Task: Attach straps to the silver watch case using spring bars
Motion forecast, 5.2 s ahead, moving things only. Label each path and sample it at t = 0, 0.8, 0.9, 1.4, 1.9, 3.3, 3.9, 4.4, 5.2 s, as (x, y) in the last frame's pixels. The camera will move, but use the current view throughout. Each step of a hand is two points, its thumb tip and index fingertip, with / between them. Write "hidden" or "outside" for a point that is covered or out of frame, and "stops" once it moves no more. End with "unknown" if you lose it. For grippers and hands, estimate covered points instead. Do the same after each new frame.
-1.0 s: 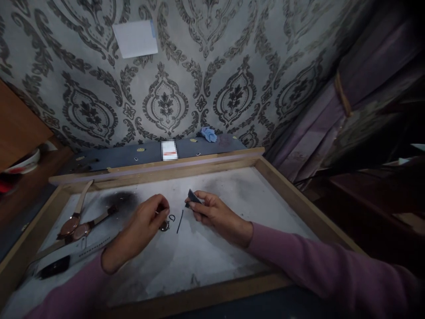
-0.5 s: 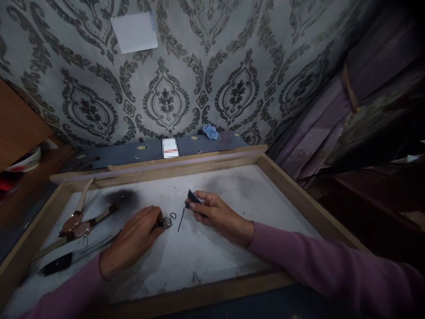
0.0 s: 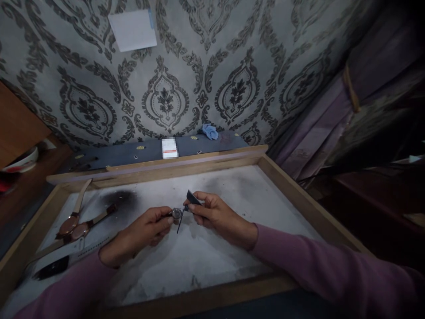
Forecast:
black watch strap: (193, 198) (193, 199) (193, 199) (193, 200) (192, 200) (192, 208) (192, 207) (190, 208) (188, 208)
right hand: (186, 205)/(185, 206) (187, 206)/(186, 207) (187, 206)/(185, 208) (186, 208)/(185, 210) (187, 209)/(186, 212) (184, 214)/(187, 222) (181, 215)/(188, 215) stops

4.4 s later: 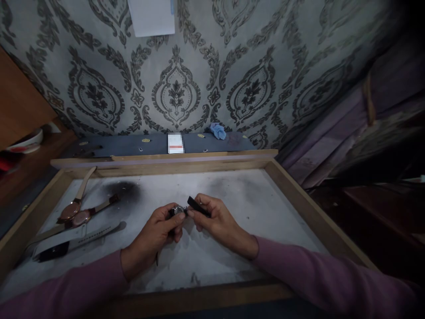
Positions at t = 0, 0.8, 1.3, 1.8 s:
black watch strap: (196, 206) (195, 205) (188, 206) (187, 207)

